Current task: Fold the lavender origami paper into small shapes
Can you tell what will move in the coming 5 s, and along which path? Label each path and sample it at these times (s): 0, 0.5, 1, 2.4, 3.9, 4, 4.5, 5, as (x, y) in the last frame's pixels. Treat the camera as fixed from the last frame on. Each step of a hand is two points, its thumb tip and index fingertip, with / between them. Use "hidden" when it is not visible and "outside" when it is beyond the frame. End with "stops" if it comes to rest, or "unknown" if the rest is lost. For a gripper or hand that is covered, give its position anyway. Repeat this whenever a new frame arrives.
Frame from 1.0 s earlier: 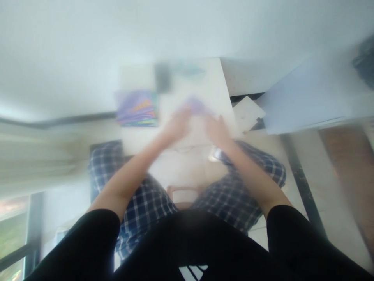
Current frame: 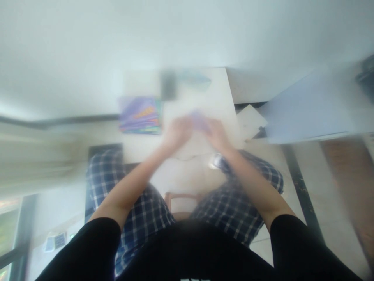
lavender origami paper: (198, 120) (197, 122) (196, 120) (193, 121) (190, 132) (189, 132) (190, 132) (189, 125)
left hand: (187, 131)/(191, 121) (188, 129)/(188, 115) (186, 124)/(181, 110) (187, 128)/(185, 127) (189, 135)/(190, 128) (188, 137)/(190, 131) (187, 136)/(189, 130) (185, 128)/(186, 121)
right hand: (204, 130)/(202, 119) (202, 130)/(198, 117) (208, 125)/(209, 110) (206, 127)/(204, 120) (194, 144)/(191, 139) (194, 146)/(190, 140) (193, 143)/(191, 138) (190, 130)/(195, 111)

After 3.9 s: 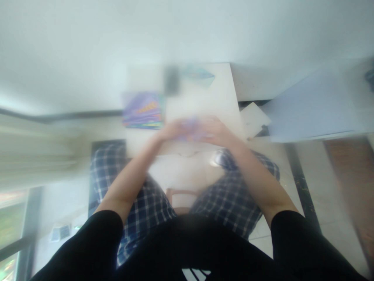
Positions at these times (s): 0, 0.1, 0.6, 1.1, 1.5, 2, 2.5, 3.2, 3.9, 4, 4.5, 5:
lavender origami paper: (192, 129) (191, 129) (192, 129) (191, 121) (192, 122) (188, 120) (190, 118) (191, 120) (192, 121) (193, 121) (194, 122) (194, 124)
left hand: (191, 132)/(192, 125) (190, 133)/(192, 127) (190, 133)/(192, 127) (188, 125)/(188, 117) (188, 124)/(188, 114) unknown
right hand: (197, 140)/(193, 136) (197, 142)/(192, 136) (195, 140)/(193, 134) (192, 127)/(197, 108) (195, 123)/(195, 119) (198, 123)/(195, 119) (199, 121)/(196, 120) (199, 120)/(196, 123) (199, 120)/(197, 125) (200, 119)/(199, 124) (201, 118)/(201, 124) (199, 119)/(198, 125)

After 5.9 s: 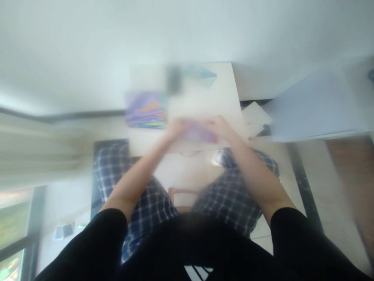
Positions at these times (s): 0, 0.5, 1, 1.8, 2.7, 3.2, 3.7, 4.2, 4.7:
lavender origami paper: (198, 132) (196, 136) (204, 127) (190, 118) (192, 115) (204, 108) (191, 108) (190, 113) (190, 113)
left hand: (195, 123)/(193, 123) (195, 128)/(193, 128) (185, 123)/(185, 127) (195, 123)/(182, 111) (192, 121)/(182, 108) (187, 115)/(184, 108) (192, 116)/(191, 116) (183, 119)/(184, 120) (184, 118)/(182, 122)
right hand: (200, 124)/(204, 131) (200, 126)/(204, 133) (210, 118)/(212, 122) (197, 117)/(199, 123) (199, 116)/(200, 120) (209, 110)/(210, 115) (196, 125)/(190, 120) (201, 130)/(199, 115) (201, 128)/(201, 120)

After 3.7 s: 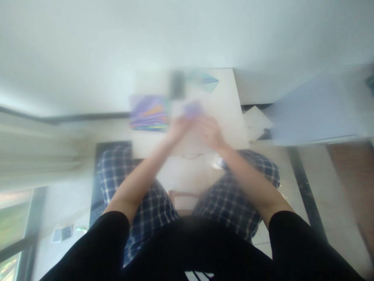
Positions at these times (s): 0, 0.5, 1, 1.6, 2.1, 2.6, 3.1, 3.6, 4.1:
lavender origami paper: (193, 111) (192, 116) (192, 116) (192, 115) (193, 118) (196, 121) (199, 120) (199, 119) (198, 123)
left hand: (194, 119)/(193, 119) (185, 122)/(185, 123) (186, 121)/(184, 125) (184, 118)/(186, 121) (188, 118)/(190, 118) (190, 121)/(190, 120) (193, 121)/(194, 121) (195, 123)/(194, 121) (195, 127)/(195, 123)
right hand: (198, 128)/(192, 123) (202, 133)/(201, 118) (203, 131)/(202, 124) (203, 129)/(202, 122) (203, 130)/(199, 121) (198, 137)/(196, 129) (203, 124)/(203, 123) (202, 129)/(201, 124) (201, 126)/(201, 126)

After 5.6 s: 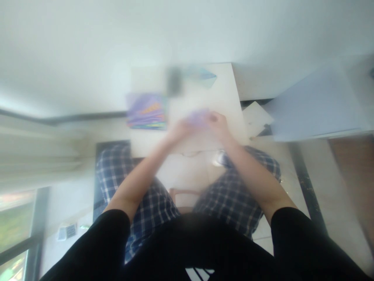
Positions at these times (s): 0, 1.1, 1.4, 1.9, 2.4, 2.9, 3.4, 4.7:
lavender origami paper: (198, 119) (202, 112) (202, 112) (200, 114) (198, 116) (195, 117) (194, 114) (200, 117)
left hand: (200, 128)/(200, 117) (195, 124)/(195, 122) (197, 124)/(196, 121) (194, 125)/(193, 122) (195, 125)/(192, 121) (191, 120)/(189, 121) (188, 117)/(189, 120) (194, 130)/(193, 130)
right hand: (200, 117)/(204, 119) (205, 116)/(205, 113) (204, 115)/(204, 113) (202, 118)/(203, 115) (202, 119)/(201, 116) (199, 120)/(198, 119) (191, 126)/(193, 125) (196, 128)/(198, 127)

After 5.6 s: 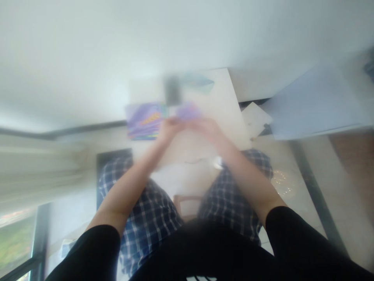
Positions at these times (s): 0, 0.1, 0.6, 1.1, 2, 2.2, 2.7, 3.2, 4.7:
lavender origami paper: (188, 112) (189, 111) (187, 113) (189, 116) (191, 116) (190, 120) (189, 119) (190, 120) (188, 123)
left hand: (187, 123)/(182, 127) (187, 123)/(182, 126) (190, 128)/(185, 121) (187, 129)/(185, 128) (180, 114)/(184, 114) (188, 118)/(185, 122) (185, 118)/(183, 115) unknown
right hand: (190, 123)/(190, 123) (191, 122)/(191, 123) (194, 121)/(190, 126) (208, 103)/(204, 107) (197, 116)/(198, 116) (195, 119)/(195, 118) (200, 118)/(199, 116) (199, 120)/(199, 113) (194, 124)/(191, 119)

